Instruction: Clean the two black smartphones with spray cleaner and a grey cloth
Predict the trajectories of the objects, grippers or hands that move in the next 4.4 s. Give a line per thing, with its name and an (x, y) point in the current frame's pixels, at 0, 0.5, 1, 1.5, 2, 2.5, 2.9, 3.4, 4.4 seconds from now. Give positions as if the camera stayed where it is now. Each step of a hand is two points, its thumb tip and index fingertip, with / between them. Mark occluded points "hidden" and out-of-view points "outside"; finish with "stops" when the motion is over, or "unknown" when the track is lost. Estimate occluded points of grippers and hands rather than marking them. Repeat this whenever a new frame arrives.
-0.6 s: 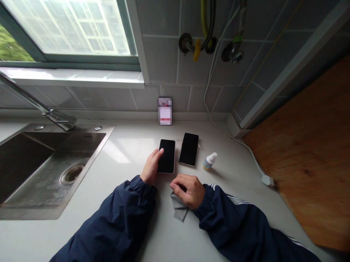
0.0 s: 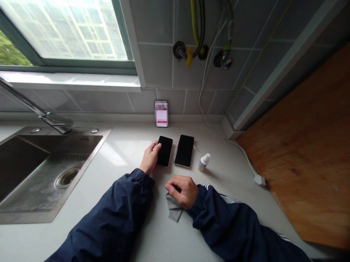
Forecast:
left hand: (162, 143)/(163, 141) (166, 142)/(161, 136) (166, 145)/(158, 136) (166, 148)/(163, 138) (165, 149)/(163, 139) (166, 150)/(164, 141) (166, 151)/(166, 143) (168, 157)/(172, 150) (168, 152)/(166, 144)
right hand: (167, 185)/(167, 192) (167, 185)/(168, 192) (167, 184)/(168, 191) (167, 183)/(168, 190) (168, 182)/(168, 189) (168, 181)/(168, 188) (176, 172)/(174, 177) (182, 161)/(193, 158) (180, 158)/(185, 166)

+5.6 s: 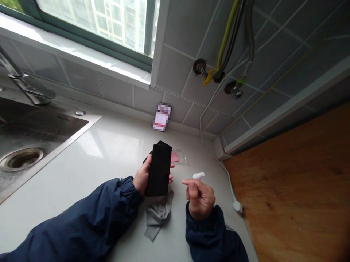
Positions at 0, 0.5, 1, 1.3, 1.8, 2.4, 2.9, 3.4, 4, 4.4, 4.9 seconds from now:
black smartphone: (159, 170) (163, 175) (163, 175) (162, 175) (162, 175) (162, 175) (162, 177) (163, 176) (163, 178) (165, 178) (166, 180)
small spray bottle: (197, 177) (197, 177) (197, 177) (197, 177) (196, 180) (191, 190) (192, 193) (190, 195) (184, 190) (183, 185) (185, 185)
left hand: (151, 152)/(173, 165) (155, 157)/(174, 164) (157, 157)/(176, 164) (153, 156)/(173, 161) (153, 156)/(172, 160) (157, 158)/(173, 161) (158, 159)/(174, 162) (158, 158)/(174, 162) (159, 159)/(176, 165) (160, 160)/(176, 165) (163, 160)/(178, 168)
right hand: (191, 181)/(183, 183) (196, 178)/(205, 165) (221, 170)/(218, 183) (226, 174)/(207, 173) (191, 178)/(194, 169) (187, 181)/(187, 173) (189, 182)/(184, 169) (190, 182)/(187, 178) (176, 189)/(177, 177) (174, 185)/(174, 175) unknown

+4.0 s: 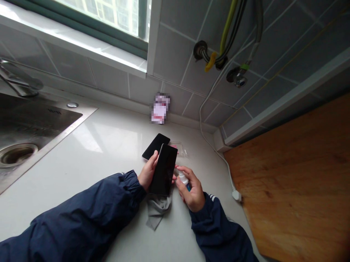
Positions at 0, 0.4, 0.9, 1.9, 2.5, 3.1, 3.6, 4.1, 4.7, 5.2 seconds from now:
black smartphone: (164, 170) (165, 170) (166, 172) (164, 171) (163, 169) (160, 163) stops
grey cloth: (158, 210) (158, 210) (158, 210) (158, 210) (158, 210) (158, 210) (158, 210) (160, 209) (174, 197) (175, 189)
small spray bottle: (185, 181) (184, 177) (186, 176) (190, 175) (199, 176) stops
left hand: (158, 152)/(176, 157) (159, 152)/(176, 158) (162, 153)/(178, 160) (156, 150)/(174, 154) (154, 149)/(174, 153) (147, 147)/(168, 149) (147, 148)/(168, 150) (148, 148)/(168, 150) (151, 149)/(170, 151) (152, 149)/(170, 151)

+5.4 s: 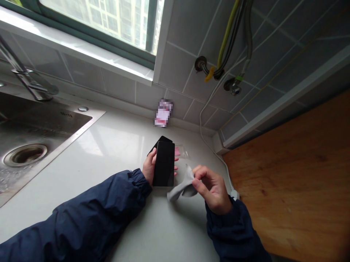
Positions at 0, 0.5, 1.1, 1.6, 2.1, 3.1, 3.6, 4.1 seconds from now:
black smartphone: (164, 164) (166, 162) (167, 149) (167, 149) (160, 183) (161, 180) (163, 181) hidden
grey cloth: (183, 186) (164, 199) (168, 170) (166, 163) (176, 162) (177, 163) (177, 168) (168, 172)
left hand: (157, 149)/(173, 152) (158, 148)/(175, 153) (159, 149)/(174, 152) (157, 149)/(173, 153) (161, 148)/(180, 160) (163, 148)/(183, 160) (167, 152)/(184, 169) unknown
right hand: (194, 180)/(197, 185) (181, 182)/(184, 185) (175, 151)/(177, 152) (161, 180)/(162, 161) (165, 188)/(171, 162) (166, 183)/(173, 160) (169, 181)/(177, 160) (158, 198)/(159, 173)

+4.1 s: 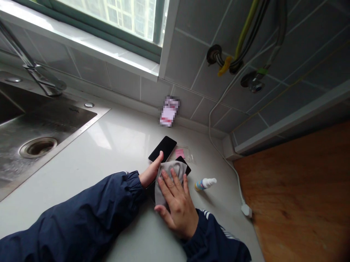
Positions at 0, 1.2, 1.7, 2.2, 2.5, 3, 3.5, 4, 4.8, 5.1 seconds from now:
black smartphone: hidden (183, 165) (178, 165) (178, 163) (154, 193) (161, 191) (180, 164) (176, 166) (161, 186) (164, 186)
grey cloth: (168, 178) (168, 176) (163, 179) (163, 177) (172, 173) (178, 172) (167, 181) (160, 183) (180, 170) (182, 173)
right hand: (156, 208)/(159, 179) (151, 212)/(157, 177) (144, 237)/(146, 197) (147, 220)/(147, 190) (158, 199)/(162, 174) (168, 182)/(177, 161) (151, 214)/(156, 181) (146, 232)/(145, 198) (170, 194)/(176, 167) (172, 188)/(184, 164)

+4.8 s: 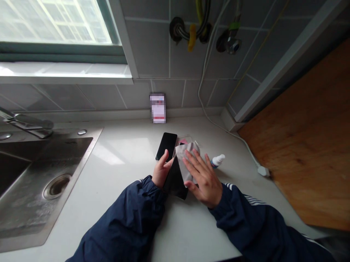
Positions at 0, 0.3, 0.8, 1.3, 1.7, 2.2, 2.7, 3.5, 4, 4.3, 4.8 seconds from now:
black smartphone: (176, 180) (178, 179) (186, 150) (185, 154) (175, 178) (176, 180) (181, 151) (173, 184) (174, 182) (175, 182) (177, 186)
grey cloth: (186, 159) (190, 162) (182, 172) (179, 172) (186, 162) (187, 161) (181, 172) (184, 167) (186, 163) (187, 161) (185, 160)
right hand: (185, 184)/(182, 158) (185, 178)/(189, 153) (177, 208)/(172, 178) (179, 207)/(171, 187) (183, 187)/(185, 158) (185, 186)/(185, 159) (180, 211)/(173, 182) (178, 193)/(176, 167) (180, 186)/(181, 161) (181, 183)/(185, 158) (179, 174)/(184, 150)

